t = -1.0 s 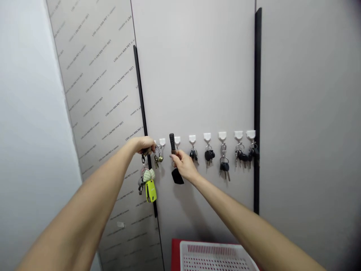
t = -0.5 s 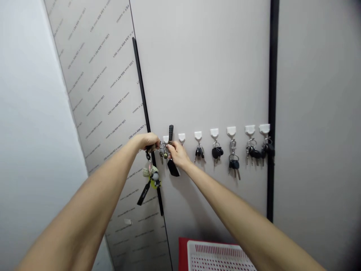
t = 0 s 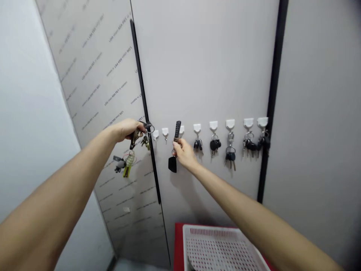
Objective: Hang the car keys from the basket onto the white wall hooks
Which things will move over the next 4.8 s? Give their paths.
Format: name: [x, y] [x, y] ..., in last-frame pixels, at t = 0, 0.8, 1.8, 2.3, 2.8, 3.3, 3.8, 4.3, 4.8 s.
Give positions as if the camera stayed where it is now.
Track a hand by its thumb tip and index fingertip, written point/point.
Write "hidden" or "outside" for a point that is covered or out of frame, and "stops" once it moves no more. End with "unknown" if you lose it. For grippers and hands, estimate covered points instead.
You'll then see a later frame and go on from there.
keychain with neon green fob and charms: [127, 158] [224, 249] [220, 241] stops
black car fob with strap: [174, 153] [222, 222] [230, 258] stops
small bunch of black-headed keys: [197, 145] [197, 145] [198, 142] [197, 140] [191, 134] [193, 130] [210, 213] [224, 248] hidden
keys with round black heads: [215, 145] [215, 145] [218, 141] [222, 127] [224, 136] [220, 138] [234, 213] [242, 254] [273, 269]
left hand: [147, 133]/[147, 133] [213, 227]/[216, 223] [208, 145]/[193, 138] [192, 134]/[194, 131] [193, 126]/[193, 122] [192, 119]/[193, 117] [210, 196]/[214, 197] [223, 250]/[228, 248] [243, 161]/[228, 152]
right hand: [174, 143]/[173, 145] [225, 228]/[222, 232] [214, 142]/[219, 136] [218, 127]/[216, 126] [219, 135]/[216, 134] [211, 141]/[208, 137] [230, 216]/[222, 212] [242, 260]/[231, 248] [253, 144]/[261, 137]

